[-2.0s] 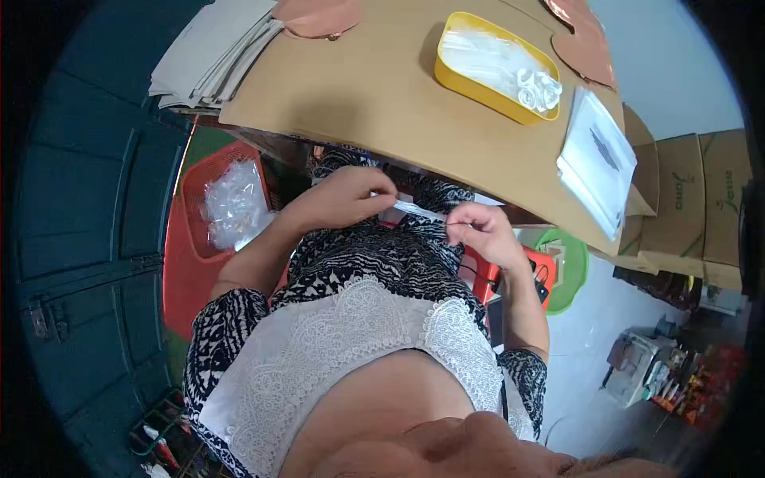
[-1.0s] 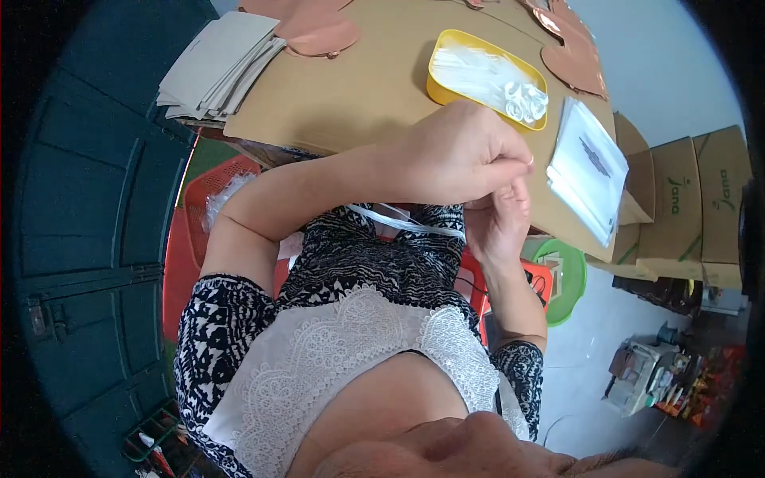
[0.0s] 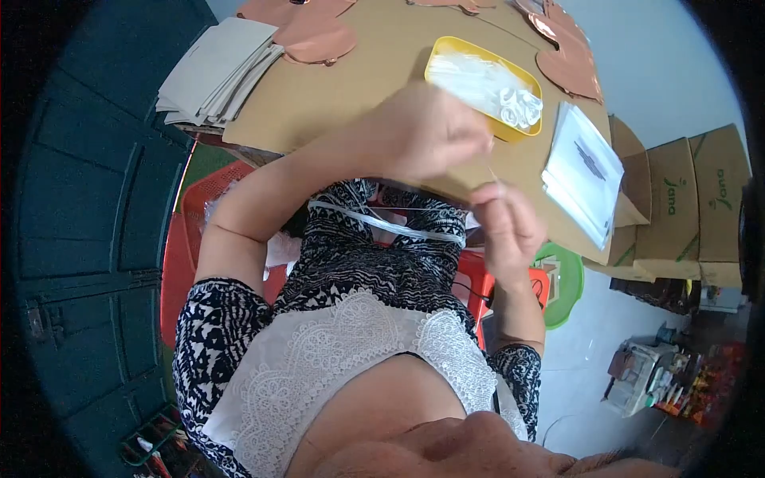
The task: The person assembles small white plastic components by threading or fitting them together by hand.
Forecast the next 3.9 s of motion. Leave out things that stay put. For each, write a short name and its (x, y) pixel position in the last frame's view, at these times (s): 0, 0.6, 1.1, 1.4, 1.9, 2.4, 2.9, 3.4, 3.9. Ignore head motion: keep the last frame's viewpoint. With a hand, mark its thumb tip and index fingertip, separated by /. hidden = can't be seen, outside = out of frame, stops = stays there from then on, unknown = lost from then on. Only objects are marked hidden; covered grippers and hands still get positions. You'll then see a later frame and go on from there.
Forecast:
white ribbon strand: (493, 171) (484, 170) (494, 215) (508, 206) (470, 223) (500, 153) (489, 190) (488, 162) (476, 173)
left hand: (486, 140)/(481, 155) (494, 151)/(508, 146) (463, 214)/(480, 221) (461, 218)/(492, 214) (442, 231)/(476, 225) (457, 186)/(470, 183) (436, 210)/(489, 198) (459, 199)/(498, 176) (457, 198)/(486, 169)
right hand: (490, 200)/(473, 196) (480, 206)/(467, 202) (495, 193)/(486, 195) (493, 203)/(484, 204) (499, 199)/(489, 199) (483, 208)/(472, 209) (488, 192)/(482, 191) (475, 194)/(469, 196) (467, 191)/(455, 188)

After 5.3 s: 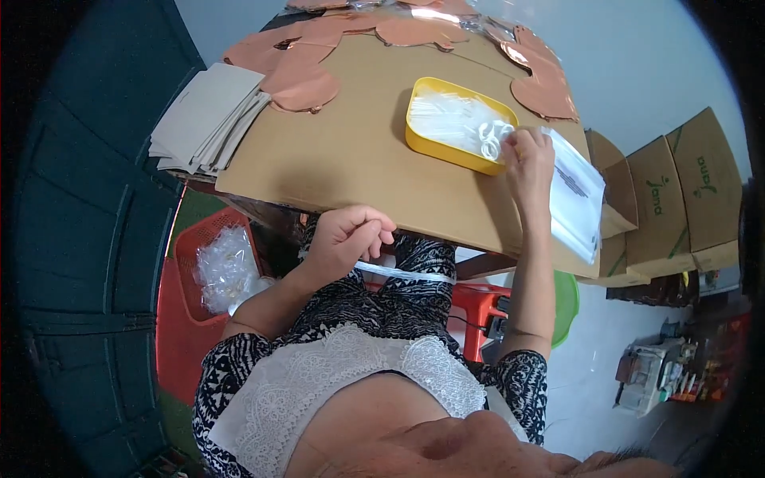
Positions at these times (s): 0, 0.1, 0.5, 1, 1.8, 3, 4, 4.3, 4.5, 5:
bundle of white ribbon strands: (388, 271) (388, 271) (388, 271) (388, 271) (376, 247) (369, 252) (372, 258) (368, 259) (369, 265) (379, 269)
left hand: (373, 225)/(387, 231) (371, 228)/(385, 235) (355, 237)/(366, 241) (308, 242)/(305, 242) (297, 226)/(300, 228) (306, 242)/(304, 238) (316, 235)/(318, 228) (304, 250)/(305, 246) (303, 263)/(302, 261) (366, 249)/(360, 249)
right hand: (509, 141)/(514, 139) (508, 143)/(510, 141) (535, 159)/(540, 134) (527, 241)/(522, 230) (463, 255)/(463, 256) (439, 267)/(441, 265) (438, 265)/(434, 257) (434, 270)/(433, 266) stops

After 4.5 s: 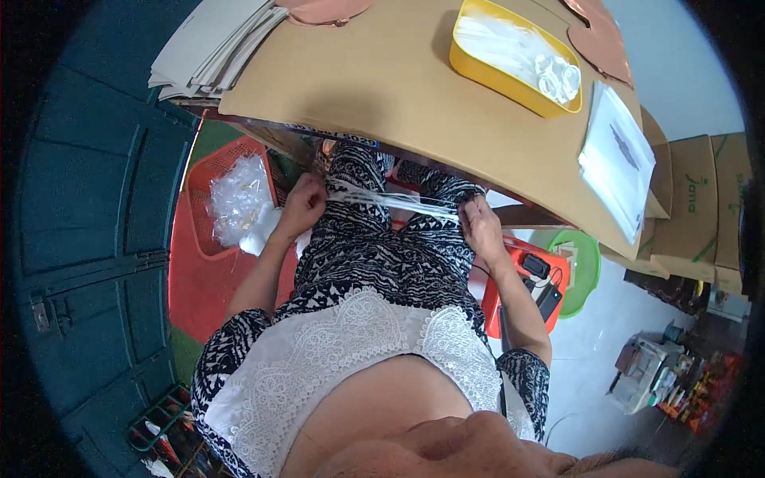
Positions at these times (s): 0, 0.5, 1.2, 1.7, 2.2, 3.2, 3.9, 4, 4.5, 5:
bundle of white ribbon strands: (394, 201) (405, 207) (405, 214) stops
white ribbon strand: hidden (416, 199) (446, 194) (467, 222) (560, 118) (508, 191) (538, 121) (514, 112) (542, 89) (481, 185)
left hand: (320, 194)/(320, 191) (391, 183)/(385, 182) (431, 188)/(426, 188) (456, 212)/(444, 215) (567, 113)/(573, 126) (482, 188)/(508, 193) (471, 157)/(520, 149) (467, 153)/(516, 142) (481, 143)/(526, 122) (450, 192)/(499, 164)
right hand: (464, 216)/(466, 212) (463, 217)/(466, 214) (464, 216)/(468, 217) (486, 228)/(484, 222) (577, 147)/(533, 100) (523, 178)/(516, 176) (518, 164)/(509, 165) (516, 165)/(506, 168) (518, 154)/(510, 156) (514, 157)/(506, 157)

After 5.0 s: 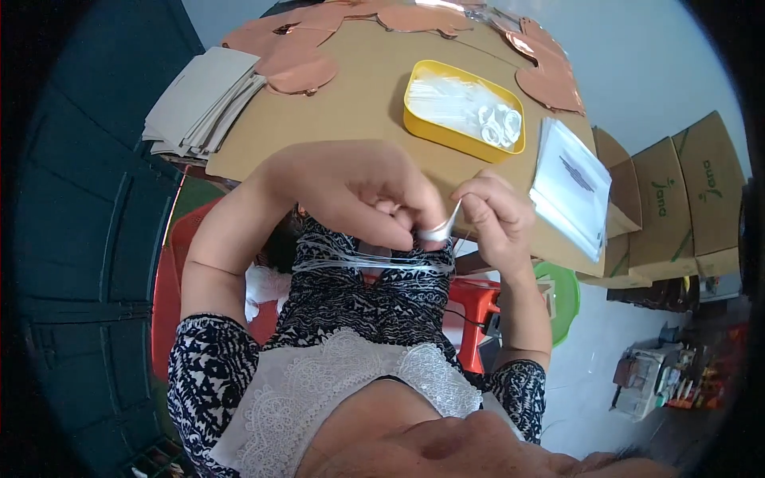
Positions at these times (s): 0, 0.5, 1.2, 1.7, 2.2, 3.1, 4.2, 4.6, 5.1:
white ribbon strand: (436, 232) (426, 221) (463, 198) (460, 180) (433, 203) (505, 139) hidden hidden hidden
white ribbon strand: hidden hidden hidden hidden hidden hidden (355, 256) (382, 258) (393, 261)
left hand: (403, 239)/(445, 211) (403, 239)/(435, 226) (404, 225)/(449, 202) (416, 218)/(464, 185) (420, 206)/(423, 211) (314, 179)/(329, 185) (328, 235)/(329, 235) (346, 246)/(352, 248) (364, 246)/(362, 246)
right hand: (460, 204)/(454, 204) (464, 202)/(457, 204) (455, 206)/(446, 206) (449, 199)/(435, 195) (436, 208)/(441, 199) (520, 145)/(517, 139) (433, 284)/(429, 280) stops

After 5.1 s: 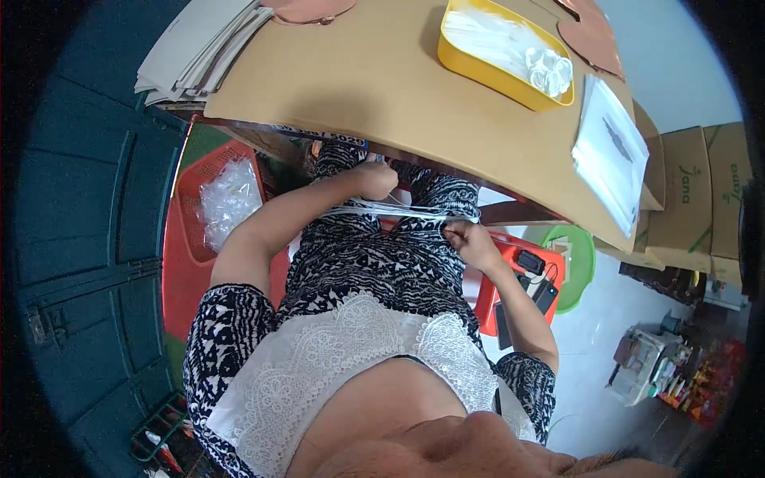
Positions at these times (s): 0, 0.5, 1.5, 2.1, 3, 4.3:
white ribbon strand: (412, 208) (436, 205) (497, 167) (479, 168) (464, 186) (468, 199)
left hand: (382, 190)/(379, 190) (411, 192)/(407, 193) (484, 154)/(487, 159) (470, 172)/(482, 176) (437, 181)/(493, 168) (425, 193)/(471, 185)
right hand: (450, 234)/(446, 230) (451, 231)/(446, 229) (517, 164)/(500, 161) (484, 183)/(476, 186) (498, 177)/(487, 179) (486, 178)/(476, 179)

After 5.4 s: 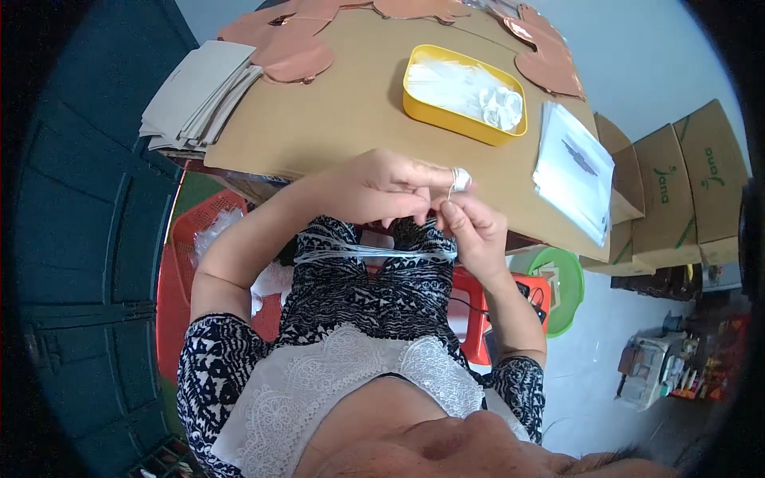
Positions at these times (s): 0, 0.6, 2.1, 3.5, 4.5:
white ribbon strand: (460, 180) (433, 214) (518, 111) (508, 114) hidden
left hand: (416, 215)/(452, 197) (428, 224)/(430, 221) (356, 198)/(370, 209) (345, 235)/(354, 242) (334, 224)/(332, 223)
right hand: (447, 205)/(436, 205) (441, 205)/(441, 210) (527, 103)/(533, 104) (524, 120)/(518, 106) (451, 256)/(451, 253)

